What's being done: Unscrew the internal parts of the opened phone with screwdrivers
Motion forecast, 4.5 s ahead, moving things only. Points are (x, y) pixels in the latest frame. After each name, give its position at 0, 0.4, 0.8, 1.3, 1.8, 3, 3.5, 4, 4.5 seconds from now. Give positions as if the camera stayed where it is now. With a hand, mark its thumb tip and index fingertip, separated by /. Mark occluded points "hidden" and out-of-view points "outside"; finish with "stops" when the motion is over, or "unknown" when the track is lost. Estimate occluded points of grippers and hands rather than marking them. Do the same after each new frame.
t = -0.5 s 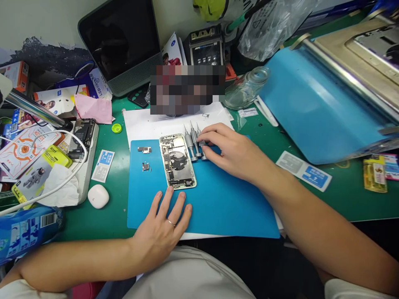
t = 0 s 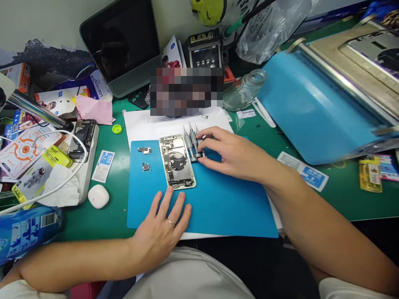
dark grey precision screwdriver: (200, 140) (200, 140) (200, 138) (200, 138) (211, 131) (218, 133) (230, 121) (221, 124) (223, 130)
right hand: (200, 156)/(201, 154) (201, 154)/(202, 155) (205, 151)/(201, 155) (200, 154)/(201, 155) (218, 136)/(215, 136) (226, 131)/(227, 131) (247, 107)/(250, 112) (214, 123)/(221, 116) (215, 128)/(212, 129)

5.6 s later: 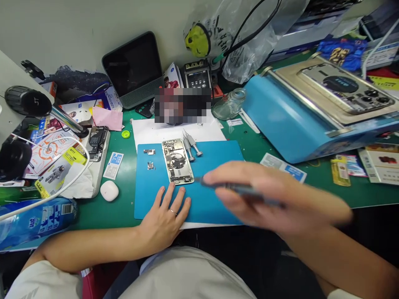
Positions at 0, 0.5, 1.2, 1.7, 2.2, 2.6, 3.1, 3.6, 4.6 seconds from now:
dark grey precision screwdriver: (240, 190) (232, 176) (225, 166) (220, 167) (199, 157) (199, 159) (195, 167) (196, 165) (199, 160)

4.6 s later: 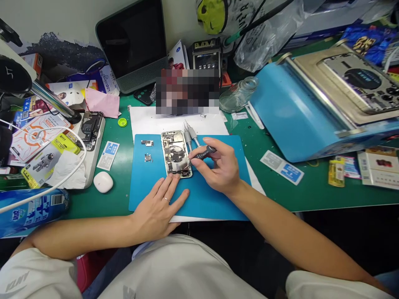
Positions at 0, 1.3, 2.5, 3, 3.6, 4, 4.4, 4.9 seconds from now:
dark grey precision screwdriver: (201, 154) (188, 164) (184, 166) (184, 167) (182, 169) (181, 168) (183, 167) (184, 166)
right hand: (193, 161)/(201, 141) (182, 169)/(188, 154) (181, 170)/(185, 157) (183, 171)/(186, 158) (181, 173)/(182, 162) (181, 171)/(182, 159) (183, 169)/(184, 156) (182, 171)/(187, 155)

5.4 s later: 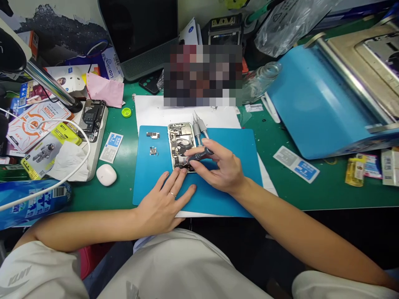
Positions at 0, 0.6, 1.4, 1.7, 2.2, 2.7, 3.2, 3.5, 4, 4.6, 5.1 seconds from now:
dark grey precision screwdriver: (198, 155) (198, 156) (204, 150) (209, 149) (208, 171) (214, 160) (223, 144) (220, 146) (222, 148) (224, 146) (219, 150)
left hand: (186, 217)/(195, 186) (186, 217)/(195, 186) (187, 216)/(195, 186) (194, 214)/(193, 183) (180, 173)/(177, 167) (168, 170)/(166, 172) (153, 172)/(155, 167) (154, 173)/(156, 167) (150, 171)/(145, 164) (144, 174)/(146, 163) (141, 169)/(145, 163)
right hand: (191, 163)/(204, 141) (190, 165)/(204, 143) (195, 159)/(209, 136) (199, 157)/(216, 134) (193, 177)/(221, 167) (198, 168)/(224, 149) (208, 153)/(229, 127) (207, 157)/(224, 130) (208, 159)/(224, 133) (208, 157)/(225, 130) (208, 160)/(220, 129)

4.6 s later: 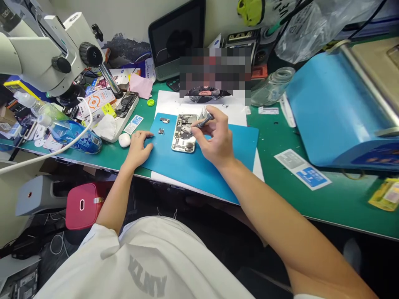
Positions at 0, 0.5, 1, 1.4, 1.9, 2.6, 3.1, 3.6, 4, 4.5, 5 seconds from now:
dark grey precision screwdriver: (203, 122) (201, 126) (201, 123) (194, 128) (192, 129) (178, 125) (185, 120) (187, 119) (187, 120) (179, 125) (176, 128)
left hand: (150, 145)/(154, 137) (149, 140)/(153, 137) (147, 140)/(150, 138) (147, 141)/(150, 139) (148, 141)/(150, 139) (175, 187)/(186, 165) (172, 182)/(187, 167) (170, 182)/(187, 165) (172, 184)/(187, 164) (172, 181)/(187, 164) (173, 179)/(187, 164)
right hand: (192, 131)/(204, 109) (192, 133)/(204, 110) (193, 131)/(202, 110) (187, 135)/(194, 116) (186, 135)/(192, 115) (177, 134)/(173, 115) (182, 131)/(185, 105) (186, 130)/(189, 104) (185, 131)/(190, 105) (179, 135)/(178, 114) (177, 137)/(174, 117)

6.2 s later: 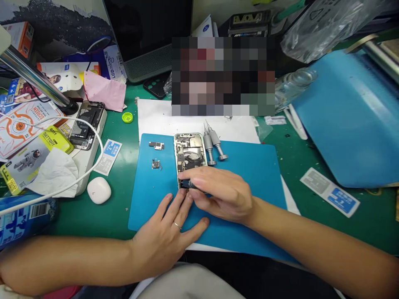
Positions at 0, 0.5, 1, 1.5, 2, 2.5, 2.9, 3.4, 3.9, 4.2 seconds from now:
dark grey precision screwdriver: (189, 184) (188, 183) (188, 183) (190, 184) (192, 184) (191, 181) (193, 179) (199, 178) (205, 168) (202, 170)
right hand: (191, 192)/(188, 183) (188, 188)/(187, 183) (186, 187)/(187, 181) (191, 189)/(188, 183) (191, 191)/(191, 180) (186, 186)/(189, 178) (188, 184)/(190, 174) (193, 183)/(198, 167) (196, 176)/(210, 152) (193, 181)/(204, 157)

